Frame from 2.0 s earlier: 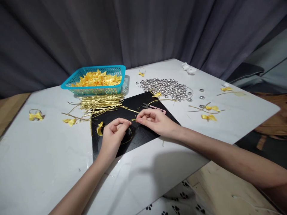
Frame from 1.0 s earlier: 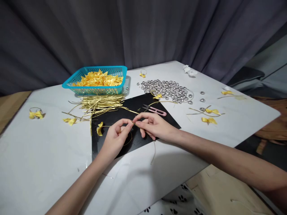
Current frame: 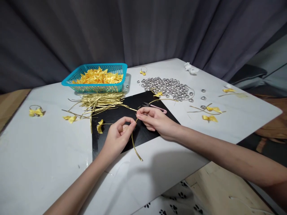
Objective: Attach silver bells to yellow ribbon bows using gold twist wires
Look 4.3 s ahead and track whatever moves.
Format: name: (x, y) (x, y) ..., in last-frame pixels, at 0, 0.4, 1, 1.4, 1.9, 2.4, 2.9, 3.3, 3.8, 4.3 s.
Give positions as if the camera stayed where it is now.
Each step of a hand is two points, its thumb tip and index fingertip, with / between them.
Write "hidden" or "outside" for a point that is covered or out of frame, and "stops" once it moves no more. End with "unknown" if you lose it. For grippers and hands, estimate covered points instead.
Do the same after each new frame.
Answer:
yellow ribbon bow with bell: (100, 126) (100, 126) (100, 126) (100, 126) (100, 126) (100, 126) (100, 126) (100, 126) (109, 126) (116, 126)
gold twist wire: (132, 136) (134, 136) (144, 132) (146, 132) (148, 133) (150, 133) (134, 133) (136, 122) (145, 110) (157, 99)
left hand: (138, 122)/(135, 126) (138, 120)/(134, 124) (137, 122)/(134, 120) (137, 123)/(135, 126) (140, 127)/(137, 124) (140, 129)/(138, 126) (135, 130)/(136, 125) (127, 130)/(131, 128) (123, 128)/(128, 126) (120, 125)/(124, 124)
right hand: (136, 115)/(138, 117) (135, 125)/(132, 122) (136, 126)/(139, 126) (138, 126)/(141, 128) (137, 125)/(140, 128) (139, 128)/(142, 131) (151, 125)/(147, 128) (160, 112)/(160, 115) (194, 78)/(193, 82) (189, 83)/(211, 97)

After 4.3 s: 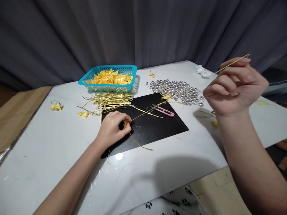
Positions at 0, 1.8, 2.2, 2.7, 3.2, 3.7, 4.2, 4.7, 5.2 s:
yellow ribbon bow with bell: (125, 125) (120, 116) (134, 117) (138, 120) (141, 120) (140, 121) (150, 109) (147, 116) (146, 119)
gold twist wire: (166, 102) (149, 105) (145, 120) (138, 129) (138, 135) (138, 135) (146, 120) (135, 122) (145, 126)
left hand: (128, 124)/(131, 123) (128, 115)/(127, 118) (136, 117)/(136, 116) (137, 118)/(136, 119) (144, 125)/(140, 122) (145, 123)/(142, 124) (144, 117)/(149, 127) (124, 112)/(128, 118) (145, 122)/(143, 133)
right hand: (200, 87)/(223, 103) (206, 84)/(202, 84) (185, 85)/(189, 84) (139, 127)/(141, 128) (141, 120)/(143, 126) (142, 119)/(143, 121) (153, 106)/(153, 110) (147, 112)/(150, 115) (144, 119)/(142, 119)

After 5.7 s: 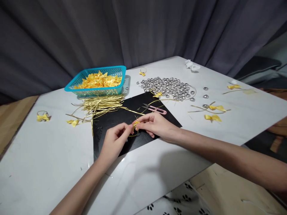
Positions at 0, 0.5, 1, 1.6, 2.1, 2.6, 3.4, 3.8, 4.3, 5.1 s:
yellow ribbon bow with bell: (135, 124) (134, 126) (133, 124) (131, 125) (131, 125) (130, 125) (131, 128) (132, 129) (133, 128) (118, 128)
gold twist wire: (135, 135) (134, 137) (133, 133) (137, 128) (137, 129) (138, 126) (135, 131) (136, 132) (142, 120) (143, 117)
left hand: (133, 126)/(132, 136) (134, 126)/(129, 127) (133, 124)/(131, 128) (132, 123)/(130, 128) (132, 124)/(130, 129) (130, 124)/(128, 129) (132, 126)/(130, 132) (135, 127)/(131, 133) (132, 127)/(130, 132) (118, 127)/(112, 132)
right hand: (135, 125)/(132, 126) (134, 126)/(130, 127) (133, 127)/(136, 119) (136, 123)/(139, 122) (134, 123)/(136, 124) (140, 120)/(142, 120) (133, 127)/(136, 127) (132, 130)/(135, 129) (147, 107)/(148, 111) (170, 103)/(175, 107)

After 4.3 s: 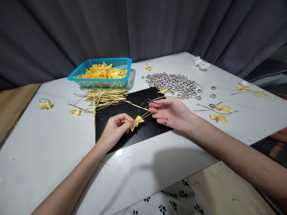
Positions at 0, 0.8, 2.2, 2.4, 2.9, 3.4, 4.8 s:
yellow ribbon bow with bell: (136, 122) (121, 121) (158, 135) (159, 138) (106, 128) (109, 125) (115, 145)
gold twist wire: (147, 114) (148, 110) (143, 119) (144, 125) (137, 105) (143, 106) (150, 127)
left hand: (136, 121)/(134, 125) (121, 119)/(115, 124) (136, 118)/(138, 121) (148, 128)/(150, 125) (110, 107)/(101, 120) (109, 122)/(107, 130) (122, 153)/(120, 144)
right hand: (153, 102)/(153, 105) (179, 98)/(184, 102) (142, 119)/(148, 125) (138, 117)/(146, 125) (170, 96)/(176, 103) (188, 86)/(190, 93) (172, 92)/(176, 92)

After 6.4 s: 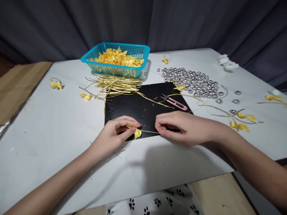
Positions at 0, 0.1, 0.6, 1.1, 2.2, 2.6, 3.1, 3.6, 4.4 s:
yellow ribbon bow with bell: (135, 132) (135, 131) (131, 125) (132, 125) (135, 130) (135, 132) (136, 133) (136, 134) (133, 132)
gold twist wire: (150, 132) (151, 133) (171, 135) (168, 135) (143, 139) (146, 142) (148, 143) (148, 144) (149, 141)
pink thread snips: (175, 102) (175, 102) (172, 100) (179, 91) (157, 128) (156, 130) (156, 131) stops
left hand: (139, 127)/(142, 130) (140, 129)/(141, 128) (139, 129)/(137, 124) (138, 130)/(139, 123) (133, 134)/(145, 128) (133, 137)/(146, 130) (133, 139)/(147, 132) (134, 140)/(149, 134) (133, 139)/(145, 131)
right hand: (162, 132)/(165, 136) (165, 136)/(170, 140) (173, 103)/(177, 101) (176, 93)/(175, 93) (150, 134)/(164, 136) (151, 135)/(164, 137) (152, 136)/(164, 138) (153, 139)/(166, 139) (154, 137)/(167, 139)

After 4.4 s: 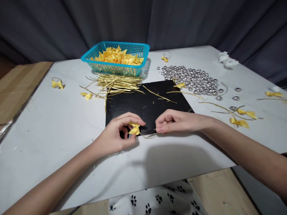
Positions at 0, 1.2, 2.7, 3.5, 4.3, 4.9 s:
yellow ribbon bow with bell: (134, 129) (137, 133) (137, 136) (139, 134) (120, 117) (127, 121)
gold twist wire: (149, 137) (151, 141) (152, 143) (153, 144) (156, 118) (179, 108)
pink thread snips: (157, 128) (155, 131) (156, 133) (158, 132) (184, 121) (162, 98)
left hand: (134, 135)/(146, 128) (136, 141)/(149, 132) (135, 143)/(150, 136) (142, 134)/(145, 131) (124, 118)/(128, 116) (134, 122)/(133, 119)
right hand: (155, 133)/(167, 136) (154, 134)/(166, 136) (155, 134)/(167, 138) (159, 135)/(169, 137) (182, 126)/(190, 125) (138, 123)/(135, 116)

